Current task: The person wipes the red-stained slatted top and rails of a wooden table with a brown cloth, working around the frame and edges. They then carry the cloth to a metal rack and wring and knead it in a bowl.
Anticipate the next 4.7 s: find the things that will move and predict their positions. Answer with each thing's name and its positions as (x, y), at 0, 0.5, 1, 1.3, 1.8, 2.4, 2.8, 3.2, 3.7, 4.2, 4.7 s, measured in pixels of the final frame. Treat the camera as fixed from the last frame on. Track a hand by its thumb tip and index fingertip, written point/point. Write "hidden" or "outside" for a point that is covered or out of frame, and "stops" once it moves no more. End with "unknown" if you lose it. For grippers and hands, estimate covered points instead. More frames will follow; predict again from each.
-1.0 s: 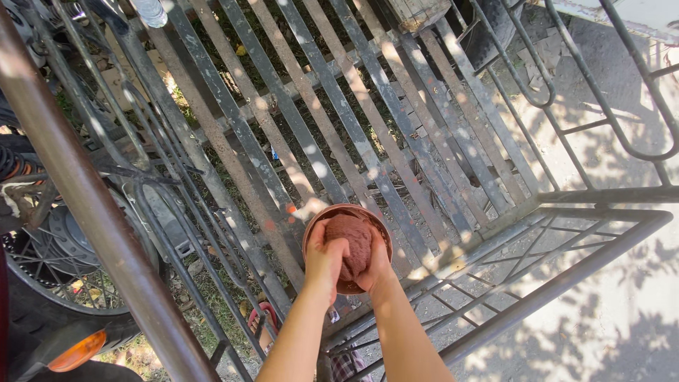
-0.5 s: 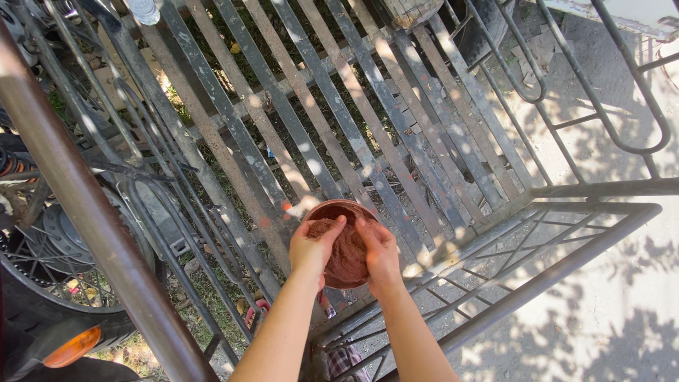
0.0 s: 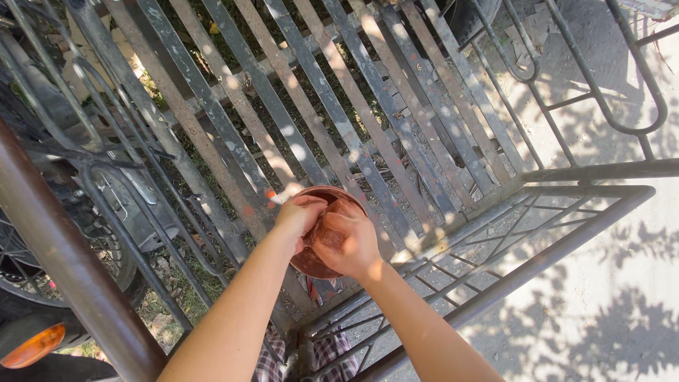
brown cloth: (319, 231) (319, 240) (328, 232) (330, 228) (327, 227) (328, 241) (317, 231) (314, 239) (309, 245) (305, 256) (311, 241)
left hand: (326, 204)/(325, 201) (322, 213)/(323, 212) (325, 211)/(333, 213) (332, 210)/(317, 198) (335, 225)/(322, 199) (336, 257)/(334, 235) (317, 211)/(309, 212) (309, 205)/(314, 219) (312, 206)/(325, 221) (317, 210)/(326, 222) (319, 209)/(323, 217)
right hand: (317, 241)/(324, 231) (313, 258)/(319, 245) (323, 243)/(328, 225) (358, 212)/(356, 202) (342, 223)/(325, 205) (349, 204)/(323, 207) (340, 213)/(347, 206) (324, 214)/(332, 218) (300, 257)/(307, 250) (293, 270)/(306, 268) (322, 230)/(327, 233)

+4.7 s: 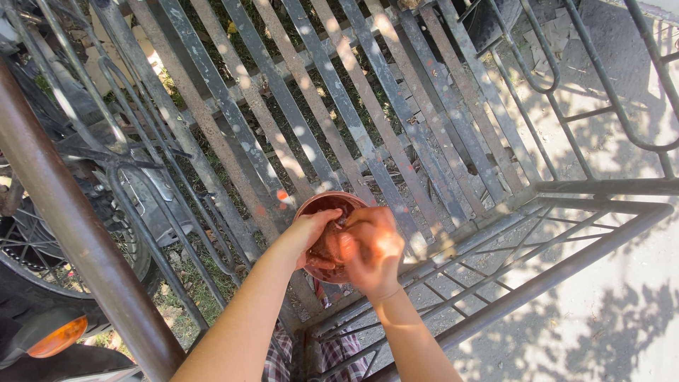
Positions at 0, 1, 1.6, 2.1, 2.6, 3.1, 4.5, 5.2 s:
brown cloth: (330, 244) (346, 224) (353, 225) (344, 250) (332, 264) (326, 263) (336, 228) (353, 219)
left hand: (337, 213)/(339, 220) (358, 229)/(356, 205) (334, 178)/(332, 178) (342, 212)/(343, 214) (339, 220)/(342, 224) (338, 217)/(340, 221) (340, 200)/(319, 194) (365, 218)/(354, 192)
right hand: (343, 236)/(348, 239) (389, 227)/(348, 218) (393, 205)/(404, 215) (339, 265)/(355, 285) (316, 340)/(315, 331) (303, 331)/(303, 328) (352, 242)/(359, 228) (389, 219)/(351, 226)

